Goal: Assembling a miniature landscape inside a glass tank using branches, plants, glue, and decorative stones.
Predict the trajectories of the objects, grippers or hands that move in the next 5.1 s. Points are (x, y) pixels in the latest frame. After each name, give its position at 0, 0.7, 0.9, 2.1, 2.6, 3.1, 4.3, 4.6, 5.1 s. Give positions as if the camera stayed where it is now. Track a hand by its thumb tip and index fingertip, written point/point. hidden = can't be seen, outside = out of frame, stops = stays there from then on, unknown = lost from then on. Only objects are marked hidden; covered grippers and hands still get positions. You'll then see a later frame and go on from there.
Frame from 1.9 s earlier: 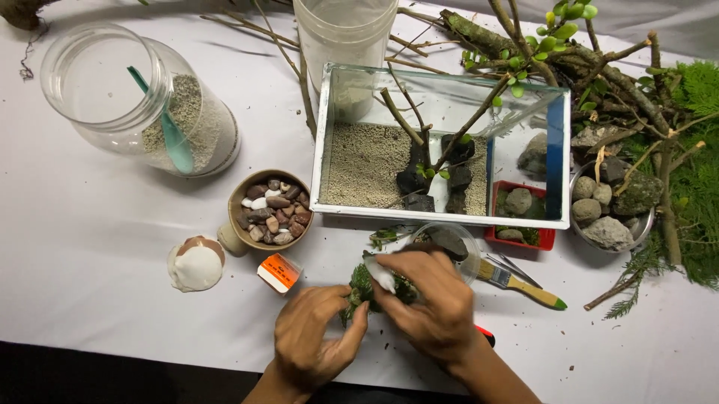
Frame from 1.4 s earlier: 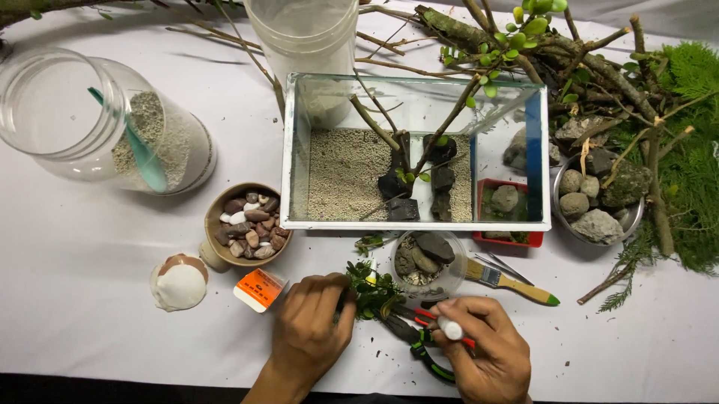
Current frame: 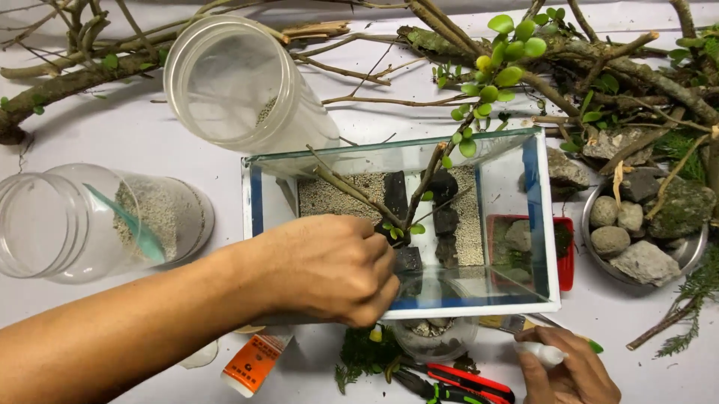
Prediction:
small white glue bottle: (541, 353) (527, 356) (522, 356) (518, 356) (499, 355) stops
metal tweezers: (530, 327) (530, 327) (530, 327) (530, 327) (530, 327) (530, 327) (577, 321) (555, 316) (553, 317)
feathery cypress sprig: (359, 353) (359, 353) (359, 353) (359, 353) (359, 353) (359, 353) (359, 353) (370, 334) (363, 348)
yellow and white glue cap: (376, 333) (376, 333) (376, 333) (376, 333) (376, 333) (376, 333) (374, 338) (373, 338) (345, 313)
left hand: (390, 275)/(361, 283) (358, 266)/(358, 265) (360, 253)/(382, 265) (376, 382)/(378, 392) (359, 365)/(362, 368) (359, 373)/(355, 386) (374, 359)/(375, 347) (382, 354)/(381, 349) (361, 388)/(358, 382)
right hand: (524, 343)/(542, 327) (511, 359)/(526, 332) (510, 359)/(524, 328) (498, 328)/(509, 323) (480, 347)/(495, 341) (547, 364)/(561, 335) (595, 333)/(596, 322) (569, 323)/(574, 318) outside/(536, 403)

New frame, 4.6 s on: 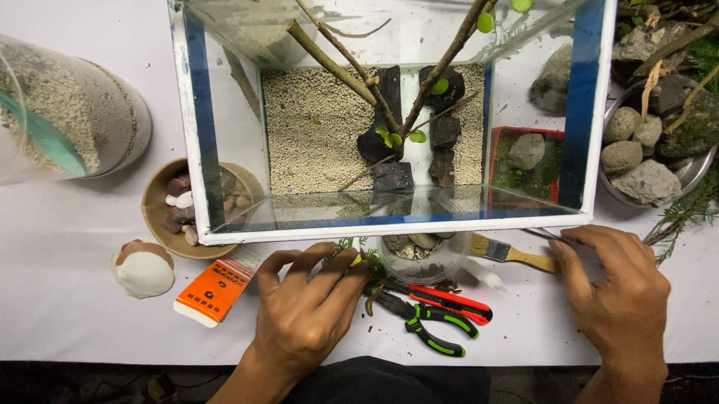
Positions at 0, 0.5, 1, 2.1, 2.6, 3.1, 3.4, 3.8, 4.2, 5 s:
red utility knife: (449, 303) (449, 303) (457, 306) (440, 284) (445, 296) (455, 325) (449, 326) (439, 328) (441, 338) (450, 361)
round-leaved plant sprig: hidden hidden hidden (385, 306) (373, 301) (421, 331) (426, 349) (415, 327) (399, 325) (397, 326)
feathery cypress sprig: (355, 252) (349, 267) (359, 283) (349, 278) (336, 296) stops
yellow and white glue cap: (355, 259) (323, 233) stops
left hand: (368, 274)/(367, 269) (347, 310)/(343, 304) (337, 300)/(348, 277) (353, 301)/(353, 293) (351, 312)/(342, 310) (351, 344)/(346, 347) (355, 359)/(350, 359) stops
right hand: (561, 241)/(567, 236) (517, 320)/(529, 317) (478, 330)/(487, 332) (451, 312)/(455, 295) (450, 326)/(439, 291) (453, 354)/(444, 326) (444, 352)/(439, 309) (439, 352)/(418, 309) (440, 364)/(409, 319) (437, 358)/(397, 317)

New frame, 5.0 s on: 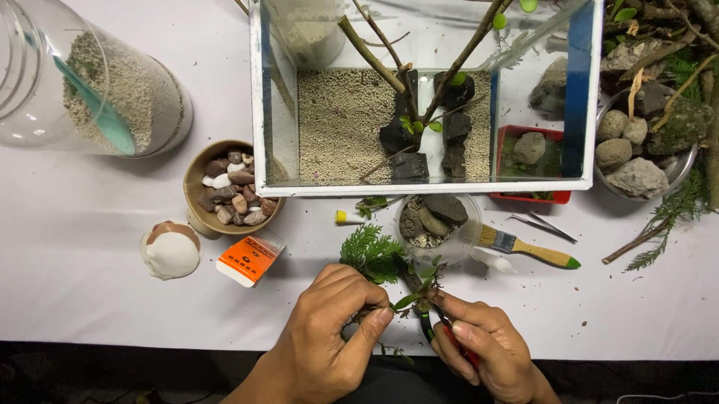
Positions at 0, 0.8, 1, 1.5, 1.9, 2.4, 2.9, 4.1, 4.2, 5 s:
red utility knife: (461, 346) (455, 310) (454, 302) (468, 320) (491, 332) (510, 327) hidden hidden hidden (428, 267)
round-leaved plant sprig: (418, 292) (397, 276) (399, 279) (417, 314) (434, 334) (446, 334) (413, 349) (403, 287) (402, 290) (361, 271)
left hand: (388, 310)/(381, 314) (390, 305)/(384, 312) (389, 305)/(384, 311) (399, 331)/(391, 333) (406, 330)/(402, 346) (411, 327)/(414, 349) (396, 343)/(398, 360) (409, 293)/(411, 286) (408, 295)/(408, 284) (383, 267)/(370, 251)
right hand: (453, 325)/(415, 292) (429, 309)/(421, 273) (431, 309)/(421, 276) (452, 334)/(438, 303) (473, 329)/(455, 312) (485, 332)/(470, 314) (606, 283)/(593, 249) (434, 315)/(420, 278) (430, 316)/(415, 278) (423, 293)/(425, 277)

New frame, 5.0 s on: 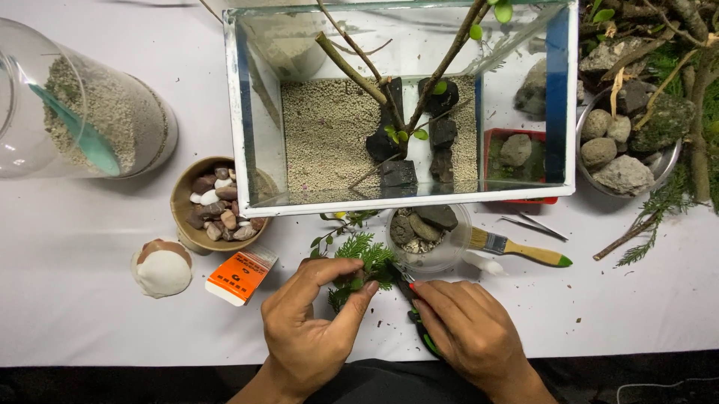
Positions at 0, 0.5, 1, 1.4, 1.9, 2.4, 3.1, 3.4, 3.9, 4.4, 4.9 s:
red utility knife: (412, 286) (444, 283) stops
metal tweezers: (538, 227) (538, 227) (549, 232) (517, 319) (475, 322) (440, 314) (430, 311) (425, 303) (430, 299) (425, 299) (423, 296)
round-leaved plant sprig: (351, 285) (376, 299) (371, 300) (379, 306) (385, 314) (385, 310) (382, 302) (378, 297) (386, 294) stops
left hand: (373, 280)/(359, 265) (368, 289)/(367, 301) (361, 338)/(384, 328) (388, 338)/(393, 342) (383, 324)/(391, 348) (383, 325)/(380, 348) (378, 325)/(372, 344) (367, 335)/(374, 337) (362, 316)/(378, 318) (360, 322)/(374, 324) (360, 315)/(372, 320)
right hand: (416, 302)/(417, 286) (528, 234)/(545, 214) (552, 239)/(555, 228) (497, 313)/(523, 301) (463, 333)/(485, 316) (452, 329)/(467, 318) (446, 328)/(459, 328) (447, 320)/(462, 329) (445, 317)/(465, 324) (438, 315)/(455, 322) (432, 312)/(449, 320)

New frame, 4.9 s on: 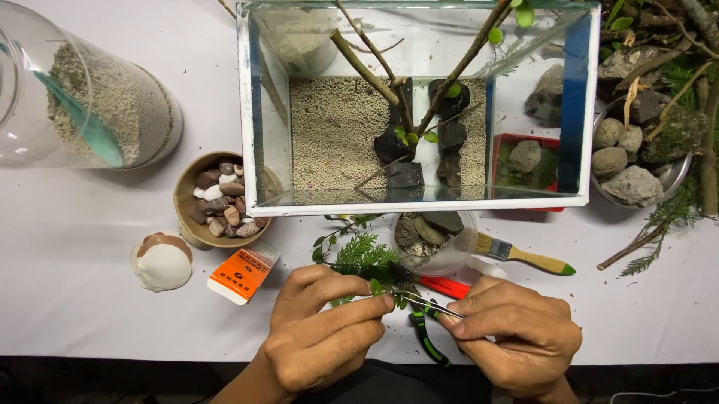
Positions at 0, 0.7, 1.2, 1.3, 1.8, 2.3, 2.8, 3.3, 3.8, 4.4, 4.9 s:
metal tweezers: (436, 307) (432, 295) (365, 361) (367, 359) (383, 349) hidden hidden hidden hidden hidden hidden
round-leaved plant sprig: (393, 296) (385, 284) (387, 285) (386, 285) (374, 289) (385, 306) (398, 322) (403, 327) (404, 323) stops
left hand: (367, 321)/(378, 327) (387, 319)/(380, 344) (429, 332)/(418, 320) (425, 323)/(417, 317) (402, 308)/(382, 356) (400, 335)/(372, 369) (408, 354)/(391, 375) (416, 360)/(401, 365) (414, 355)/(399, 364) (410, 347)/(396, 362) (410, 354)/(393, 362)
right hand: (438, 319)/(455, 328) (442, 313)/(457, 336) (418, 374)/(421, 349) (416, 361)/(415, 346) (412, 365)/(399, 349) (422, 344)/(437, 339) (427, 368)/(430, 353) (418, 354)/(437, 353) (421, 355)/(436, 349) (418, 349)/(437, 342) (417, 344)/(431, 345)

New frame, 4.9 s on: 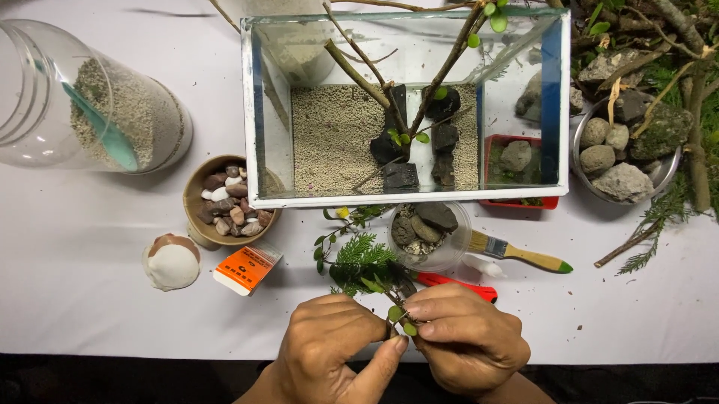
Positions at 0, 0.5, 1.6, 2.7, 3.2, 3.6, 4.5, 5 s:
metal tweezers: hidden hidden hidden hidden (251, 182) (406, 104) hidden hidden
round-leaved plant sprig: (393, 306) (393, 306) (394, 308) (387, 307) (367, 174) (423, 78) (413, 107) (405, 99)
left hand: (402, 334)/(386, 343) (400, 331)/(381, 348) (399, 332)/(385, 342) (385, 341)/(372, 352) (343, 218)/(281, 281) (391, 115)/(339, 163) (383, 134)/(349, 157) (382, 131)/(347, 151)
right hand: (411, 329)/(424, 329) (411, 332)/(425, 329) (405, 329)/(429, 329) (414, 340)/(435, 324) (457, 358)/(472, 353) (478, 344)/(479, 340) (478, 342)/(466, 333) (475, 332)/(466, 329)

